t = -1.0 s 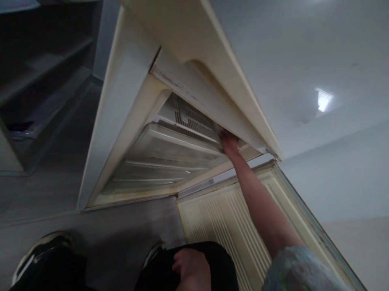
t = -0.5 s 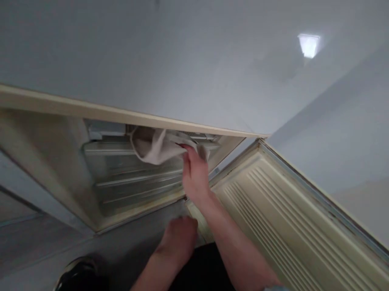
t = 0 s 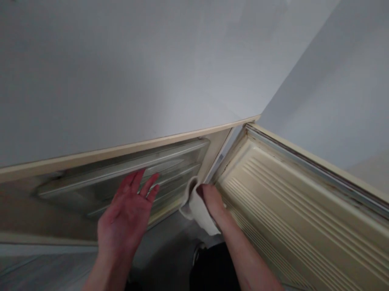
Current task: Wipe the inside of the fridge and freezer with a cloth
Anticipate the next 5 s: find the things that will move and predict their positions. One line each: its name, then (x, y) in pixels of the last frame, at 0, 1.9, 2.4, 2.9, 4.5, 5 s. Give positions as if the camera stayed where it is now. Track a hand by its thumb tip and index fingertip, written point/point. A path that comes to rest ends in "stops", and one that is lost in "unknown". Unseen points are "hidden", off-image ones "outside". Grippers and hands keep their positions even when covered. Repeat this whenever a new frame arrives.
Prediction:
white cleaning cloth: (198, 207) (154, 155) (111, 179) (102, 247) (132, 175) (157, 225)
white plastic freezer drawer: (122, 175) (148, 225) (138, 237) (138, 237) (145, 228) (138, 233)
left hand: (130, 185)/(136, 174) (177, 259)/(194, 240) (174, 253)/(197, 239) (170, 255)/(194, 238) (172, 252)/(192, 240) (174, 250)/(192, 239)
right hand: (196, 191)/(197, 197) (140, 150)/(149, 152) (107, 166)/(101, 167) (110, 237)/(114, 242) (152, 183)/(150, 180) (178, 219)/(174, 216)

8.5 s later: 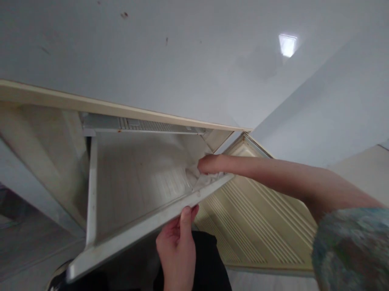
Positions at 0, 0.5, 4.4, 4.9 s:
white cleaning cloth: (198, 177) (168, 191) (194, 162) (187, 172)
white plastic freezer drawer: (149, 192) (148, 194) (149, 147) (149, 147)
left hand: (187, 207)/(192, 206) (188, 207)/(193, 204) (192, 173)/(198, 169) unknown
right hand: (208, 173)/(207, 175) (186, 208)/(181, 212) unknown

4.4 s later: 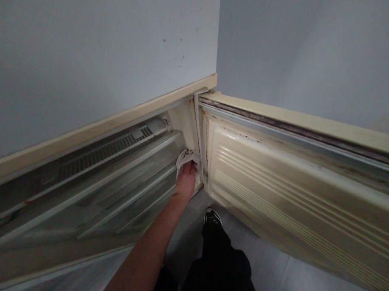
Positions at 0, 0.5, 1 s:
white cleaning cloth: (187, 160) (172, 183) (139, 233)

